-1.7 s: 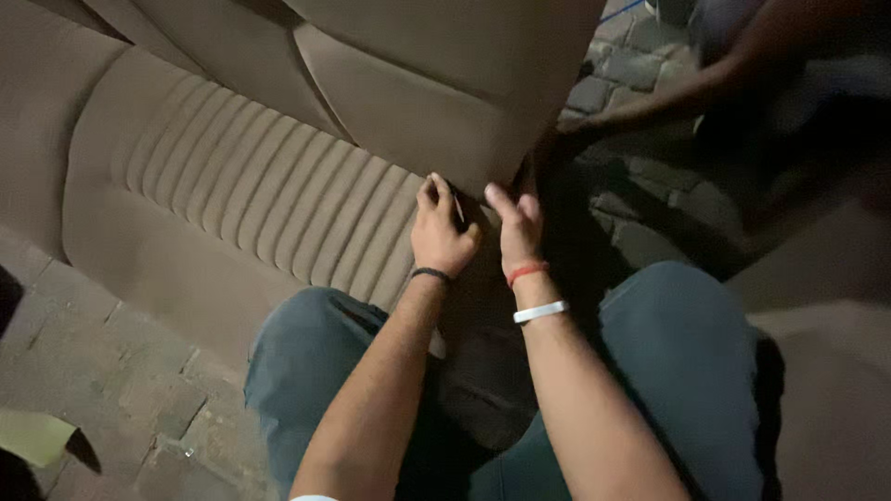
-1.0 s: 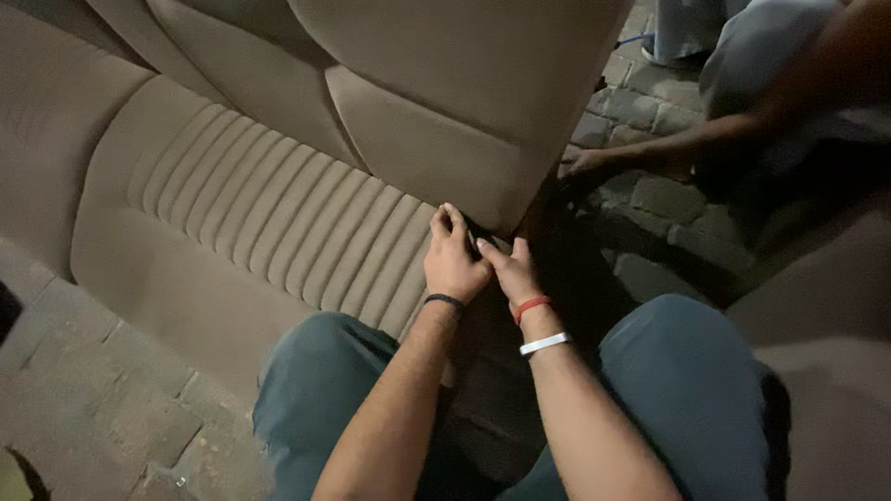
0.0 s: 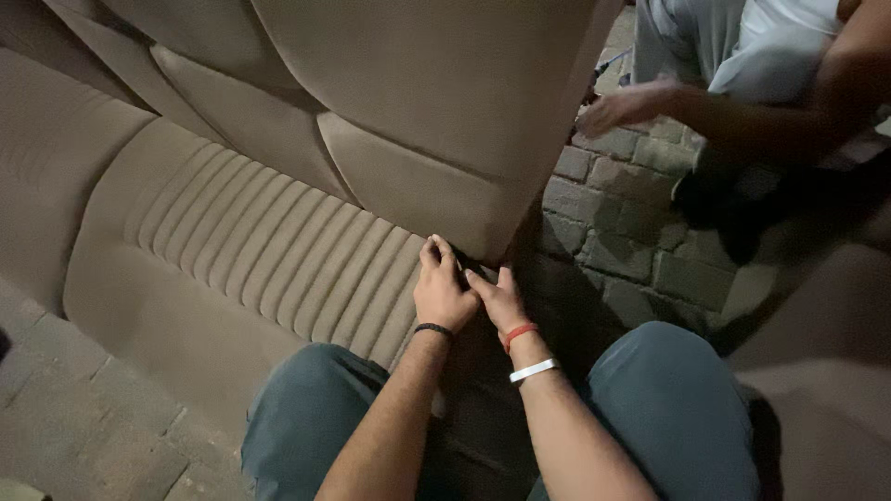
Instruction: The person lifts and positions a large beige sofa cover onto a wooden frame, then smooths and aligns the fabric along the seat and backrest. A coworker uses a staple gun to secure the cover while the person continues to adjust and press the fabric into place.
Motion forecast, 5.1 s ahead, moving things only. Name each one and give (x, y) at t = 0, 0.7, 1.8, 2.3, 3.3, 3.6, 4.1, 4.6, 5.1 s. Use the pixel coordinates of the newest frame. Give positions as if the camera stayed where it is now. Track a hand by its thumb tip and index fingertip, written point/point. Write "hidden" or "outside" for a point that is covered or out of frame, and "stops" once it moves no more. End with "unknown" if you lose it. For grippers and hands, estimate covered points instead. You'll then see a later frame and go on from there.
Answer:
beige ribbed padded sofa seat cover: (265, 267) (263, 267) (267, 267) (267, 267) (252, 281) (258, 284) (274, 283) stops
left hand: (472, 275)/(437, 232) (471, 272)/(437, 231) (468, 275)/(434, 233) (468, 273)/(434, 232) (479, 269)/(452, 229) (481, 274)/(460, 230) (407, 271)/(380, 241) (377, 281)/(335, 246) (374, 266)/(337, 235)
right hand: (468, 271)/(480, 260) (467, 270)/(480, 259) (464, 271)/(483, 257) (463, 267)/(478, 248) (399, 209)/(375, 157) (412, 206)/(384, 161) (409, 228)/(388, 198) (372, 236)/(392, 192) (343, 238)/(388, 205)

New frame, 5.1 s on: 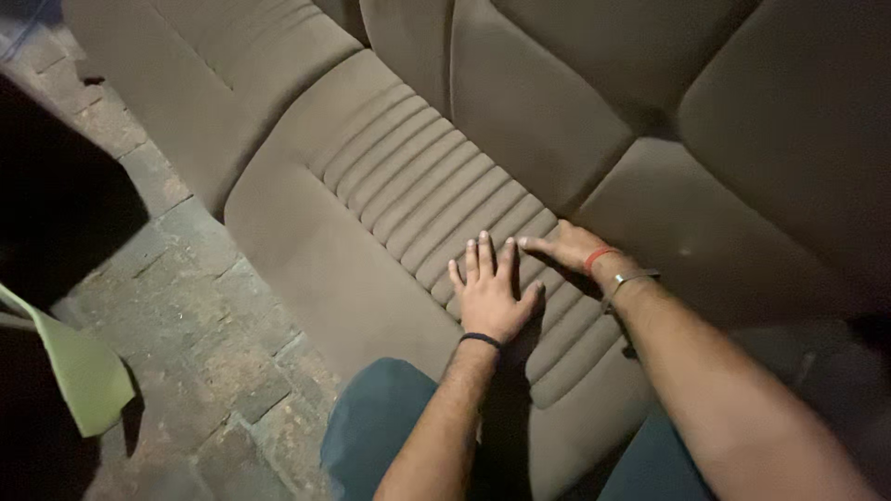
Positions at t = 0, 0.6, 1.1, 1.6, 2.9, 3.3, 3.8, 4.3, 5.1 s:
beige ribbed padded sofa seat cover: (425, 264) (430, 270) (424, 269) (424, 269) (390, 251) (381, 237) (381, 240) (411, 252) (425, 257)
left hand: (538, 286)/(508, 238) (530, 276)/(509, 232) (528, 281)/(504, 236) (513, 267)/(508, 228) (453, 133)/(446, 133) (435, 150)/(427, 132) (439, 187)/(412, 149) (438, 185)/(412, 155) (514, 285)/(445, 270)
right hand: (515, 244)/(558, 219) (520, 248)/(561, 219) (512, 247)/(561, 235) (532, 287)/(529, 249) (435, 165)/(447, 158) (435, 154)/(455, 131) (418, 147)/(453, 130) (484, 229)/(505, 181) (507, 277)/(539, 217)

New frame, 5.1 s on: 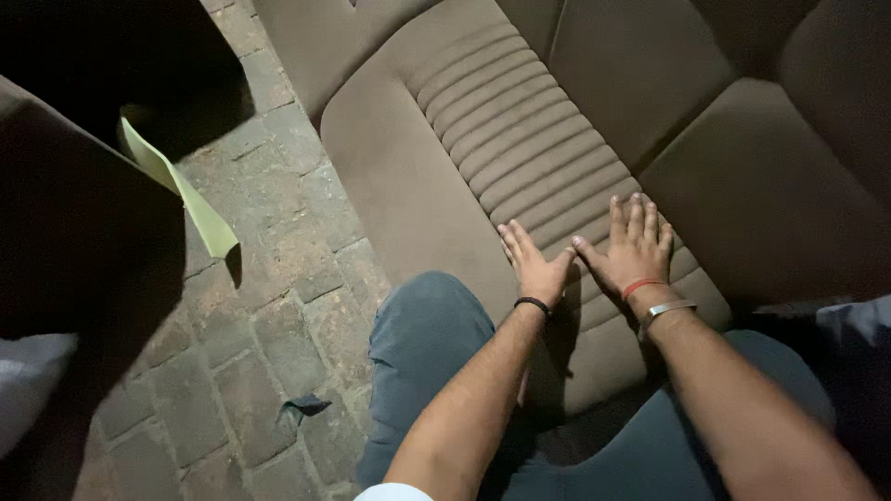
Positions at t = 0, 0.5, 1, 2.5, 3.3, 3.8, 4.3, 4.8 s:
beige ribbed padded sofa seat cover: (494, 202) (494, 202) (498, 205) (503, 206) (490, 196) (480, 181) (472, 177) (472, 173)
left hand: (572, 248)/(509, 221) (535, 219)/(491, 207) (508, 200)/(480, 205) (540, 237)/(521, 241) (459, 171)/(458, 167) (418, 112)/(407, 98) (410, 102)/(384, 73) (404, 90)/(379, 68)
right hand: (570, 235)/(617, 185) (546, 222)/(571, 169) (540, 233)/(566, 184) (534, 226)/(546, 171) (452, 168)/(463, 103) (419, 114)/(419, 52) (415, 86)/(404, 40) (410, 39)/(431, 31)

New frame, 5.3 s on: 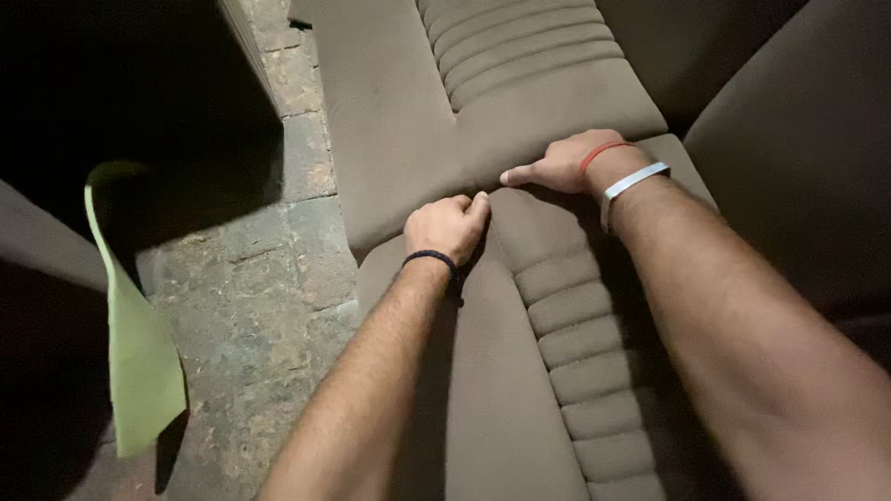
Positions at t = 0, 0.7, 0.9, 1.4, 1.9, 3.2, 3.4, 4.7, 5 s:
beige ribbed padded sofa seat cover: (564, 383) (559, 377) (562, 374) (566, 380) (574, 385) (586, 394) (584, 389) (574, 384) (576, 387)
left hand: (481, 196)/(467, 214) (464, 195)/(464, 214) (463, 194)/(464, 215) (462, 197)/(462, 222) (465, 194)/(463, 220) (448, 263)/(409, 227) stops
right hand: (506, 183)/(553, 177) (513, 167)/(560, 183) (516, 174)/(558, 180) (504, 198)/(540, 189) (550, 232)/(586, 161) (529, 181)/(575, 172) (517, 182)/(570, 178) (507, 180)/(561, 192) (507, 182)/(562, 196)

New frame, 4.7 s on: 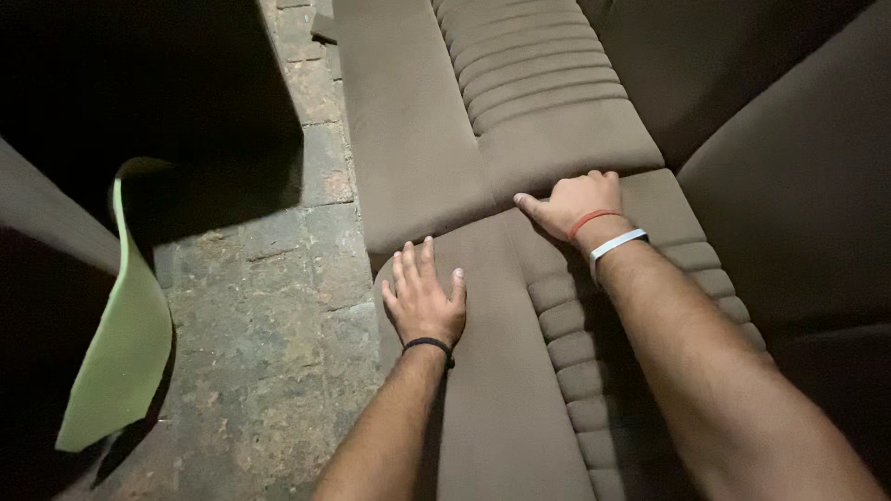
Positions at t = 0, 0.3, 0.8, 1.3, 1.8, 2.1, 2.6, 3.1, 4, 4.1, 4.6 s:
beige ribbed padded sofa seat cover: (571, 390) (573, 392) (575, 390) (572, 392) (585, 410) (588, 418) (573, 398) (642, 394) (615, 418) (616, 416) (612, 399)
left hand: (457, 275)/(424, 240) (457, 275)/(424, 240) (458, 275)/(425, 240) (455, 274)/(425, 239) (449, 288)/(423, 251) (454, 312)/(428, 277) (469, 307)/(445, 264) (574, 273)/(589, 183) (565, 262)/(589, 194) (563, 260)/(589, 195) (568, 252)/(588, 192)
right hand: (518, 200)/(565, 213) (518, 202)/(565, 217) (515, 208)/(561, 213) (522, 205)/(562, 210) (508, 264)/(529, 214) (512, 293)/(533, 245) (509, 334)/(523, 289) (518, 352)/(535, 319) (589, 295)/(604, 296) stops

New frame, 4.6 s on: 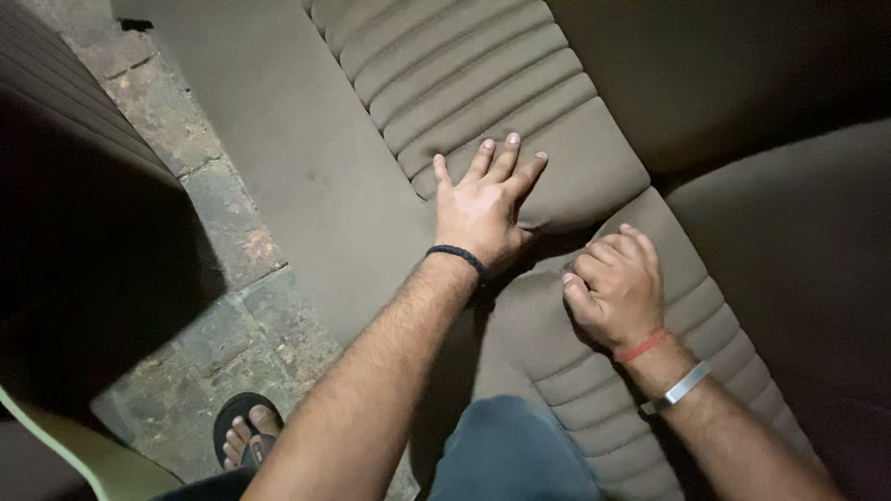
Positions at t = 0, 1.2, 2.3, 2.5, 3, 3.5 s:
beige ribbed padded sofa seat cover: (613, 404) (619, 431) (557, 437) (560, 437) (564, 444) (577, 452)
left hand: (531, 234)/(541, 155) (539, 267)/(540, 200) (439, 371)/(411, 329) (431, 348)/(411, 319) (427, 329)/(420, 324) (435, 317)/(421, 286)
right hand: (567, 278)/(581, 277) (548, 290)/(606, 219) (444, 338)/(446, 302) (431, 346)/(439, 303) (426, 337)/(448, 322) (473, 327)/(476, 292)

